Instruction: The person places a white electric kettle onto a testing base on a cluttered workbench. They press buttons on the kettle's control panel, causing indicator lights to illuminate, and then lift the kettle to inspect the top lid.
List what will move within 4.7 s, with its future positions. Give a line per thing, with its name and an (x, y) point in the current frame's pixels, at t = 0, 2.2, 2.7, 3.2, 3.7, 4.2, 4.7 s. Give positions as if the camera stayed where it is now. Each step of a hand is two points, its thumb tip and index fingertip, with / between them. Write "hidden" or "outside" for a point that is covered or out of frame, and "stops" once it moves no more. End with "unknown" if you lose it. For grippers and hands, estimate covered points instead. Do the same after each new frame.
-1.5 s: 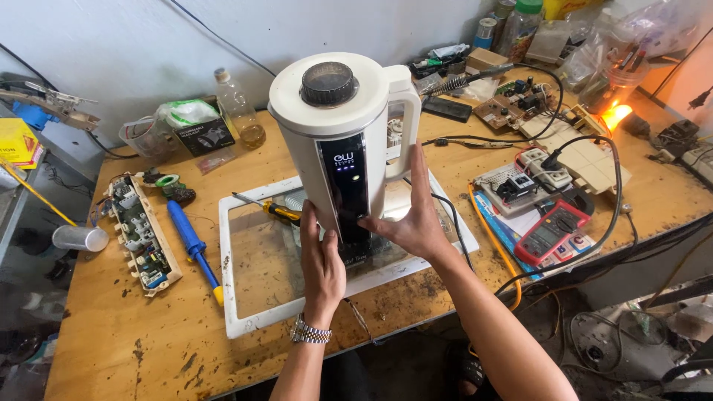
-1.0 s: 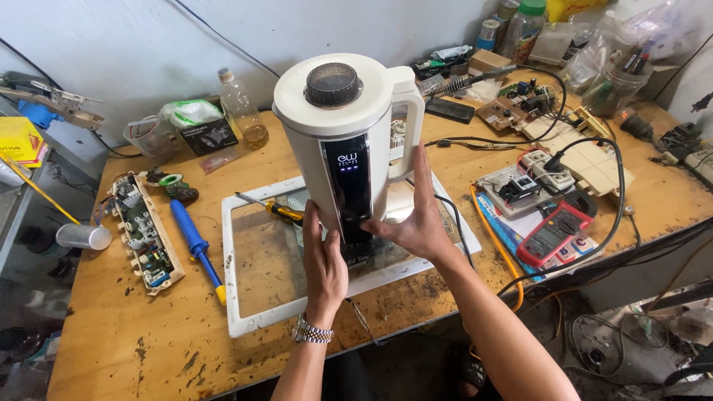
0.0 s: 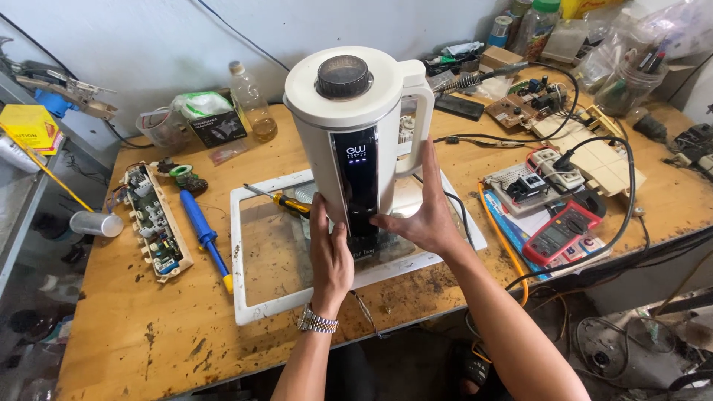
white electric kettle: (351, 148) (356, 144) (356, 144) (356, 144) (354, 145) (338, 151) (335, 148)
right hand: (371, 223)/(428, 140) (597, 216)/(597, 202) unknown

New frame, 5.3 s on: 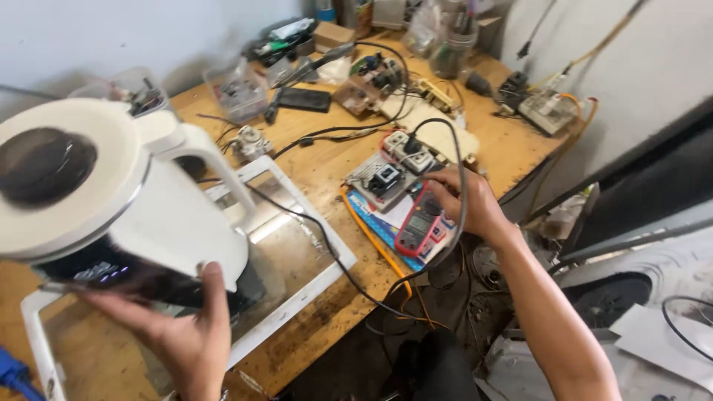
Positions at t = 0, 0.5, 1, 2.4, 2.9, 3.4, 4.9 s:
white electric kettle: (123, 223) (113, 222) (151, 214) (141, 219) (161, 201) (149, 195) (168, 201)
left hand: (209, 265)/(71, 288) (209, 272)/(81, 282) (157, 327)/(116, 288) (101, 374)/(95, 288) (171, 305)/(113, 279) (238, 274)/(127, 280) (233, 276)/(137, 288)
right hand: (428, 185)/(424, 176) (387, 169)/(381, 161) (388, 174)/(385, 163) (392, 164)/(388, 154) (425, 313)/(414, 308) outside (213, 193)/(224, 139)

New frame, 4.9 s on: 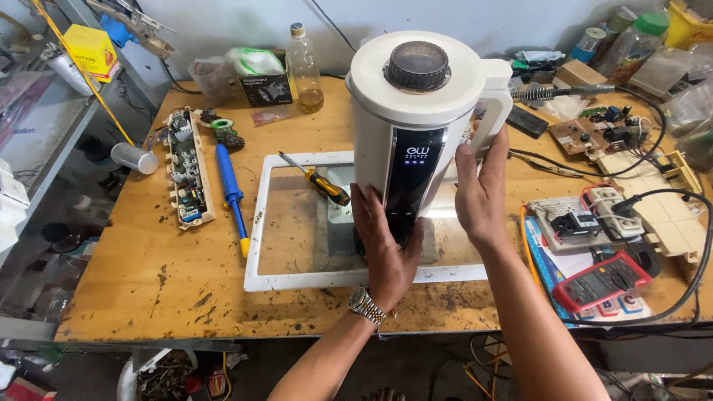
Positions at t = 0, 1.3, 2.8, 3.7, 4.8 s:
left hand: (421, 220)/(369, 185) (422, 220)/(370, 185) (441, 181)/(351, 124) stops
right hand: (467, 147)/(500, 110) (463, 146)/(497, 115) (391, 83)/(388, 36) (422, 76)/(404, 40) (397, 87)/(444, 72)

